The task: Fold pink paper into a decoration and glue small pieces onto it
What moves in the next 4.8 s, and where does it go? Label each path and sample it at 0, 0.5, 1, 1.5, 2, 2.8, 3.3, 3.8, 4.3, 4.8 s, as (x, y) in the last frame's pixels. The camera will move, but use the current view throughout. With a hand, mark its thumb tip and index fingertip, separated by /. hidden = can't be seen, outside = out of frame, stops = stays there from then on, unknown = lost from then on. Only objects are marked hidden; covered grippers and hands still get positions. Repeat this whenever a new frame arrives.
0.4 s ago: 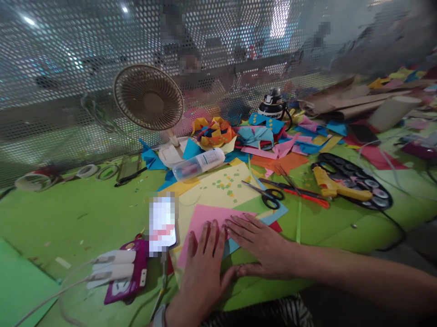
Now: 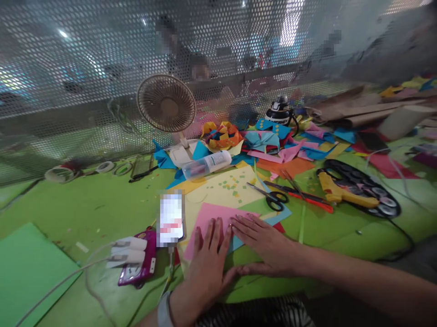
pink paper sheet: (214, 223) (214, 223) (214, 223) (214, 223) (214, 223) (214, 223) (223, 225) (233, 228) (227, 214) (241, 209)
left hand: (240, 269)/(232, 229) (247, 275)/(238, 229) (252, 285)/(233, 233) (224, 313)/(212, 255) (221, 316)/(210, 254) (211, 318)/(204, 261) (203, 294)/(200, 253) (225, 226)/(221, 210) (222, 208)/(223, 207) (222, 209)/(218, 184)

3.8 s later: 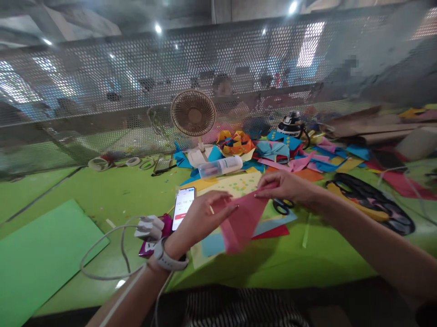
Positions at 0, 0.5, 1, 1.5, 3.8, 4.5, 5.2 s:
pink paper sheet: (240, 218) (235, 205) (248, 203) (240, 191) (239, 215) stops
left hand: (234, 209)/(231, 199) (233, 195)/(233, 197) (232, 196)/(231, 175) (221, 194)/(225, 192) (225, 237)/(222, 238) (222, 228)/(220, 230) (223, 224)/(219, 228)
right hand: (259, 197)/(259, 196) (254, 168)/(246, 162) (246, 194)/(252, 201) (275, 184)/(263, 180) (255, 231)/(252, 232) (251, 225)/(251, 225) (251, 219)/(257, 221)

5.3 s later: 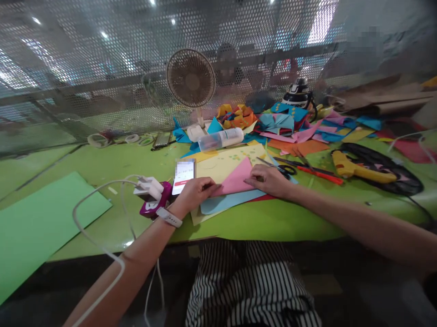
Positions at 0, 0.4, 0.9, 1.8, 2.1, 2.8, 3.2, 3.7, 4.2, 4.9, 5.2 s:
left hand: (219, 187)/(216, 192) (219, 185)/(214, 190) (219, 184)/(214, 188) (237, 223)/(239, 185) (235, 220)/(238, 185) (232, 214)/(232, 182) (228, 209)/(226, 178) (238, 212)/(233, 177) (247, 218)/(245, 184) stops
right hand: (247, 181)/(254, 184) (245, 178)/(257, 180) (246, 177)/(258, 180) (247, 178)/(256, 179) (248, 177)/(256, 179) (248, 177)/(256, 179) (248, 178)/(257, 180) (248, 178)/(256, 179) (248, 177)/(256, 179) (243, 197)/(235, 177) (247, 217)/(237, 185)

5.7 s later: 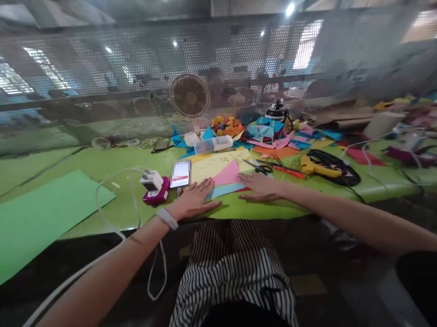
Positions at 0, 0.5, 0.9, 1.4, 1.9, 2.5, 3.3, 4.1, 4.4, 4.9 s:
orange and black utility knife: (283, 169) (283, 169) hidden hidden hidden hidden (278, 167) (275, 181) (270, 189) (260, 171)
left hand: (217, 204)/(215, 182) (222, 186)/(216, 185) (226, 186)/(218, 190) (227, 185)/(220, 187) (208, 187)/(199, 189) (207, 176)/(201, 185) (221, 183)/(224, 172) (225, 188)/(227, 178) stops
right hand: (242, 199)/(237, 180) (221, 187)/(232, 187) (225, 188)/(233, 186) (239, 185)/(251, 183) (240, 185)/(251, 184) (241, 176)/(250, 177) (285, 171)/(285, 170) (283, 168)/(280, 167) (278, 189)/(272, 179) (265, 173)/(262, 167)

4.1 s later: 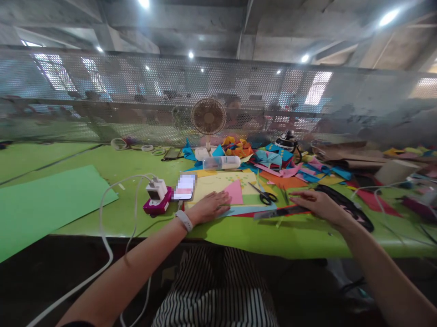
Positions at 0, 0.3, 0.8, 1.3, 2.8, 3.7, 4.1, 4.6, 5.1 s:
orange and black utility knife: (282, 212) (276, 220) (266, 198) (263, 203) (255, 207) (254, 206) (248, 206) (243, 208) (242, 207)
right hand: (291, 200)/(288, 197) (284, 221)/(279, 209) (272, 202)/(269, 194) (270, 209)/(265, 200) (262, 213)/(257, 206) (258, 211)/(253, 204) (253, 210)/(248, 204) (247, 211)/(241, 205) (246, 211)/(241, 205)

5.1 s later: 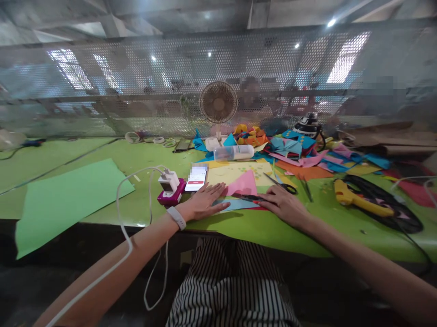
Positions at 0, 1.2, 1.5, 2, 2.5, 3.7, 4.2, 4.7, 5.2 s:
orange and black utility knife: (257, 198) (249, 196) (250, 196) (249, 198) (243, 200) (249, 199) (241, 199) (242, 198) (238, 202)
left hand: (226, 206)/(228, 187) (229, 187)/(228, 186) (232, 190)/(232, 189) stops
right hand: (261, 202)/(255, 197) (253, 200)/(246, 194) (253, 201)/(246, 194) (253, 202)/(246, 198) (250, 205)/(244, 199) (255, 203)/(251, 199) (243, 203)/(238, 199) (243, 203)/(239, 199) (244, 206)/(238, 202)

